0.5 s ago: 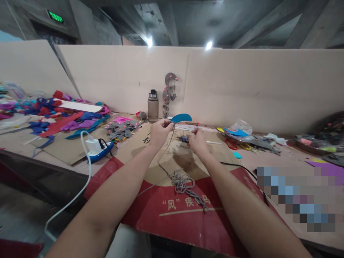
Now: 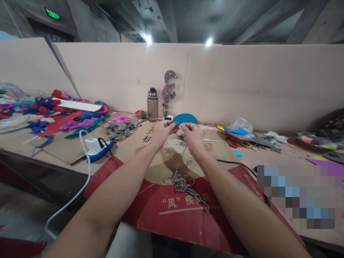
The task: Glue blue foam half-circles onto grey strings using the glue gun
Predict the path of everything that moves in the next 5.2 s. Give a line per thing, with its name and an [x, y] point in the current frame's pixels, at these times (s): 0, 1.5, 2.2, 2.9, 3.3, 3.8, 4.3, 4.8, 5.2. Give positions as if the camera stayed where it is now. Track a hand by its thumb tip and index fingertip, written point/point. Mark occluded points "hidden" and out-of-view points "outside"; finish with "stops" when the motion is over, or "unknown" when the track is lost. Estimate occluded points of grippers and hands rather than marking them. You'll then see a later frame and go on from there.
blue foam crescent: [184, 118] [183, 117] [171, 121] [174, 117] [165, 114] [163, 114] [154, 117] [160, 116] [163, 115]
blue glue gun: [182, 138] [182, 138] [182, 138] [182, 138] [182, 138] [193, 132] [194, 121] [187, 122] [184, 123]
left hand: [177, 124]/[178, 125] [181, 128]/[181, 130] [179, 129]/[179, 132] [181, 127]/[178, 128] [173, 123]/[172, 122] [170, 123]/[169, 124] [163, 123]/[158, 125] [169, 124]/[164, 128] [172, 124]/[167, 127]
right hand: [182, 124]/[181, 127] [184, 126]/[182, 128] [180, 130]/[179, 130] [183, 130]/[183, 135] [192, 129]/[191, 135] [195, 140]/[195, 141] [188, 135]/[187, 127] [182, 131]/[181, 126] [182, 131]/[181, 125]

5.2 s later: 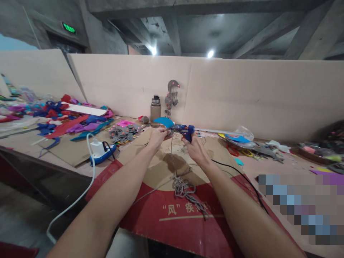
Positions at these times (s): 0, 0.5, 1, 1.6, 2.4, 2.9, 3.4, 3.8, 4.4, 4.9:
blue foam crescent: [166, 122] [166, 122] [166, 122] [164, 120] [163, 120] [163, 120] [171, 123] [176, 123] [178, 124] [179, 124]
blue glue gun: [187, 131] [186, 131] [186, 132] [188, 131] [188, 130] [191, 131] [191, 146] [189, 145] [186, 145] [186, 145]
left hand: [174, 130]/[169, 133] [174, 130]/[169, 134] [174, 130]/[169, 134] [172, 129]/[170, 131] [171, 129]/[169, 130] [171, 128]/[169, 129] [178, 133]/[176, 134] [179, 134]/[179, 135] [182, 136]/[182, 137] [184, 135]/[183, 137]
right hand: [183, 137]/[183, 132] [184, 138]/[183, 131] [184, 138]/[184, 130] [186, 137]/[186, 129] [186, 136]/[186, 129] [188, 136]/[189, 130] [190, 144]/[197, 145] [178, 138]/[182, 137] [188, 133]/[188, 135] [189, 132]/[187, 134]

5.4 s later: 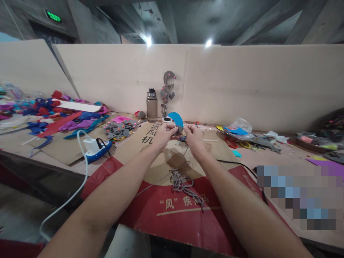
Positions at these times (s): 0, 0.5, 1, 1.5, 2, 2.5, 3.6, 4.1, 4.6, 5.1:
blue foam crescent: [176, 119] [188, 124] [186, 122] [187, 123] [186, 122] [187, 122] [188, 122] [181, 126] [174, 120] [175, 120]
left hand: [179, 128]/[177, 129] [182, 133]/[181, 135] [179, 129]/[178, 129] [179, 128]/[178, 128] [177, 126]/[176, 126] [177, 125]/[176, 127] [176, 125]/[176, 128] [179, 132]/[179, 130] [178, 130]/[177, 131] unknown

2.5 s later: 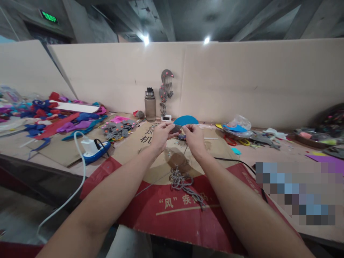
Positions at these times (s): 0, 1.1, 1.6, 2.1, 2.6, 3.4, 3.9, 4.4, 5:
blue foam crescent: [185, 120] [186, 120] [179, 125] [172, 118] [174, 119] [173, 118] [174, 121] [174, 129] [178, 126]
left hand: [175, 124]/[175, 126] [175, 124]/[174, 127] [177, 131]/[177, 128] [177, 129]/[175, 130] unknown

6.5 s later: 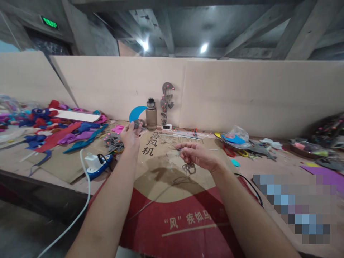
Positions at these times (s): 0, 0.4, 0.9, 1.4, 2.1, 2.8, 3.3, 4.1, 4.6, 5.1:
blue foam crescent: [136, 113] [127, 115] [156, 117] [168, 122] [164, 125] [162, 125] [161, 125] [172, 128] stops
blue glue gun: [182, 150] [182, 150] [182, 150] [186, 150] [186, 145] [184, 150] [188, 139] [183, 138] stops
grey yarn string: [189, 168] [211, 202] [202, 196] [201, 196] [200, 196] [200, 196] [200, 196] [198, 198] stops
left hand: [134, 121]/[133, 124] [127, 125]/[127, 125] [151, 125]/[150, 126] [163, 129]/[161, 129] [160, 132]/[159, 132] [158, 133]/[158, 132] [158, 133]/[157, 133] [167, 135]/[166, 135] stops
right hand: [183, 150]/[177, 148] [236, 140]/[220, 133] [193, 146]/[194, 148] [191, 157]/[190, 155] [184, 151]/[185, 151] [185, 157]/[184, 157] [187, 149]/[188, 144] [182, 145]/[183, 136] stops

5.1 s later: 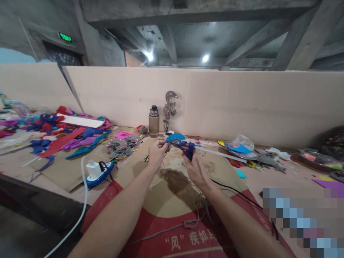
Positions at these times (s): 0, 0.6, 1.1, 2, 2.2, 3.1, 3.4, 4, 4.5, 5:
blue foam crescent: [175, 137] [173, 135] [170, 133] [185, 142] [188, 146] [188, 145] [189, 145] [189, 144] [180, 148] [173, 143]
blue glue gun: [187, 148] [188, 147] [191, 149] [185, 157] stops
left hand: [169, 144]/[169, 143] [168, 142]/[168, 142] [165, 141]/[164, 141] [177, 148]/[177, 147] [179, 152]/[180, 150] [179, 148]/[177, 148] [179, 148]/[177, 149] [180, 148]/[179, 150] [183, 155]/[185, 157] [180, 149]/[178, 151]
right hand: [185, 155]/[186, 147] [186, 154]/[188, 147] [188, 157]/[188, 154] [174, 156]/[180, 151] [177, 155]/[182, 153] [184, 152]/[184, 154] [187, 151]/[186, 153] [185, 150]/[185, 153] [183, 153]/[182, 155] [185, 152]/[184, 152]

